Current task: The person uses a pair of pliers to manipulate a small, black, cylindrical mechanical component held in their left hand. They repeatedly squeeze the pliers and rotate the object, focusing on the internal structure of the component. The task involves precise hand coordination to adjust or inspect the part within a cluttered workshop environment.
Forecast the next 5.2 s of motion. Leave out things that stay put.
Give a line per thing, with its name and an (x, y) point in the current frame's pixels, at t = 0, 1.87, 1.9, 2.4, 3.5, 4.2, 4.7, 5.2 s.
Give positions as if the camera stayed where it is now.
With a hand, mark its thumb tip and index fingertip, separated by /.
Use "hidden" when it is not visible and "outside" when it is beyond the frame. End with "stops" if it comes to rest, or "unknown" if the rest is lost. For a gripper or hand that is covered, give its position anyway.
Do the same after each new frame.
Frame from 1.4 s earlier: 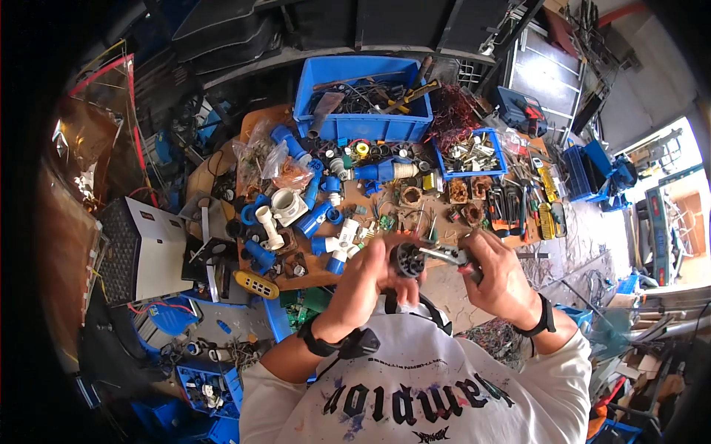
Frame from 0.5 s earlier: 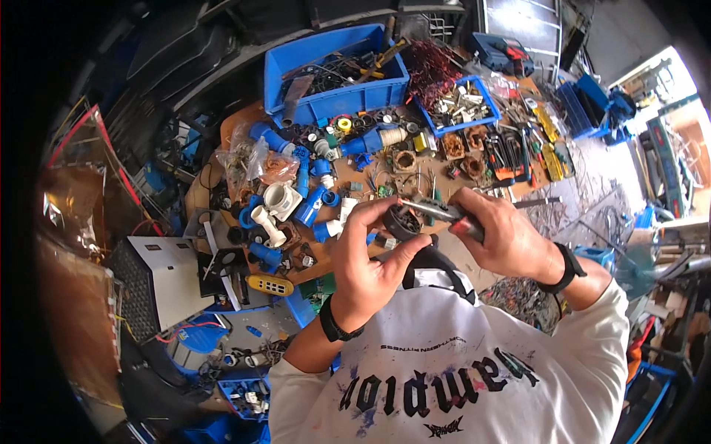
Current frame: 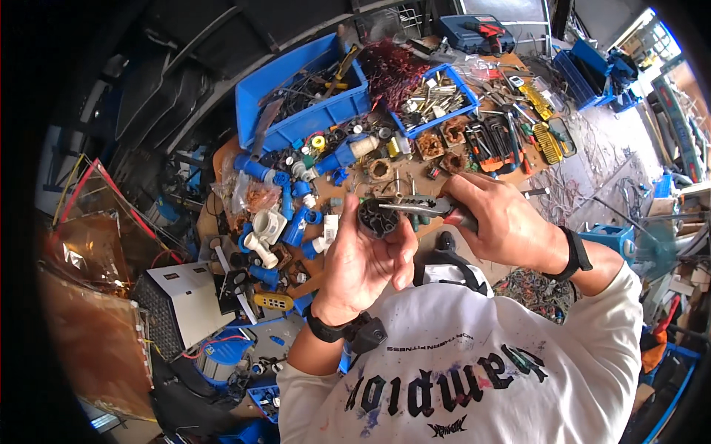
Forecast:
small black cylindrical component: (378, 216) (555, 187) (556, 188) (598, 205) (618, 160) (608, 144) (606, 144) (572, 145)
metal pliers with red and grey handles: (435, 208) (566, 180) (567, 181) (587, 202) (603, 149) (588, 149) (578, 149) (578, 147)
left hand: (339, 197)/(405, 225) (531, 154)/(570, 197) (530, 153)/(575, 204) (614, 222)/(589, 194) (623, 187)/(613, 136) (621, 163)/(601, 119) (626, 143)/(598, 157) (596, 162)/(565, 128)
right hand: (457, 222)/(448, 195) (578, 181)/(580, 160) (578, 182)/(581, 161) (584, 191)/(589, 168) (582, 183)/(574, 169) (574, 188)/(566, 172) (568, 164)/(573, 145) (586, 157)/(587, 138)

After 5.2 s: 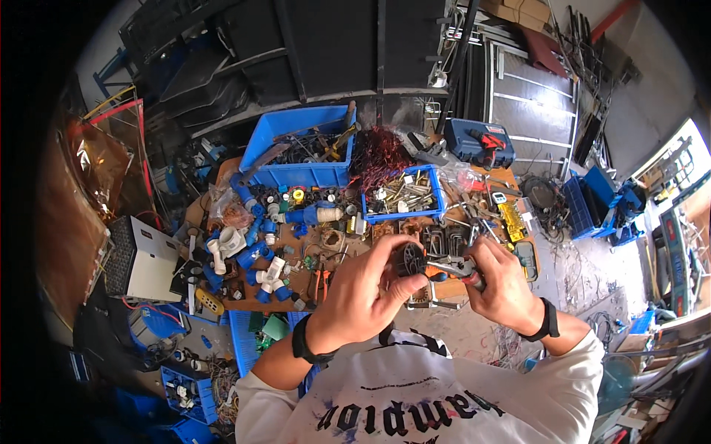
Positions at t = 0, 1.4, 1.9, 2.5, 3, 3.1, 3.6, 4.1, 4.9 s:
small black cylindrical component: (408, 260) (397, 293) (410, 309) (403, 295) (390, 288) (383, 286) (337, 274) (273, 267) (264, 265)
metal pliers with red and grey handles: (458, 268) (445, 297) (449, 299) (439, 296) (436, 298) (431, 296) (380, 290) (311, 285) (294, 286)
left hand: (428, 282)/(413, 243) (377, 254)/(415, 307) (384, 283)/(430, 307) (416, 317)/(410, 272) (416, 306)/(391, 263) (406, 299)/(384, 262) (340, 274)/(332, 250) (283, 277)/(271, 250) (271, 274)/(261, 252)
right hand: (469, 280)/(468, 261) (462, 302)/(459, 283) (459, 309)/(459, 290) (449, 313)/(445, 285) (434, 320)/(437, 293) (429, 321)/(432, 296) (371, 312)/(384, 307) (302, 301)/(316, 289) (287, 306)/(302, 297)

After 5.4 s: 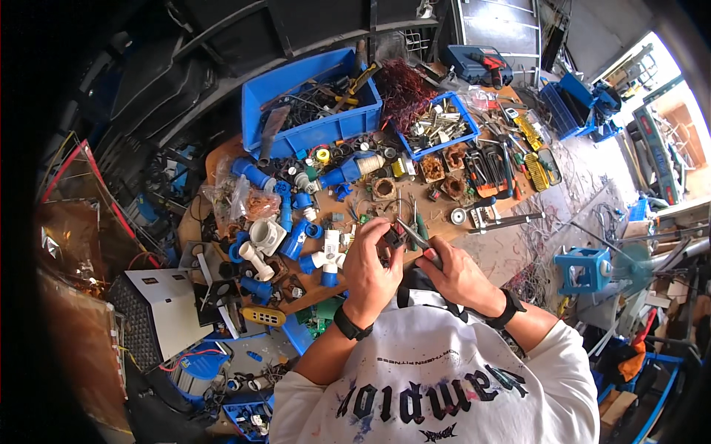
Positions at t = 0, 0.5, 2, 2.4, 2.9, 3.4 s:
small black cylindrical component: (393, 238) (388, 250) (409, 270) (454, 235) (493, 224) (524, 215)
metal pliers with red and grey handles: (423, 245) (426, 253) (437, 255) (491, 218) (521, 175) (524, 194)
left hand: (400, 242)/(386, 222) (403, 259)/(382, 231) (390, 238)/(412, 292) (471, 249)/(455, 220) (487, 185)/(507, 235) (507, 208)/(532, 210)
right hand: (421, 262)/(432, 253) (427, 267)/(438, 260) (449, 266)/(447, 250) (488, 235)/(482, 218) (522, 192)/(521, 171) (534, 204)/(523, 193)

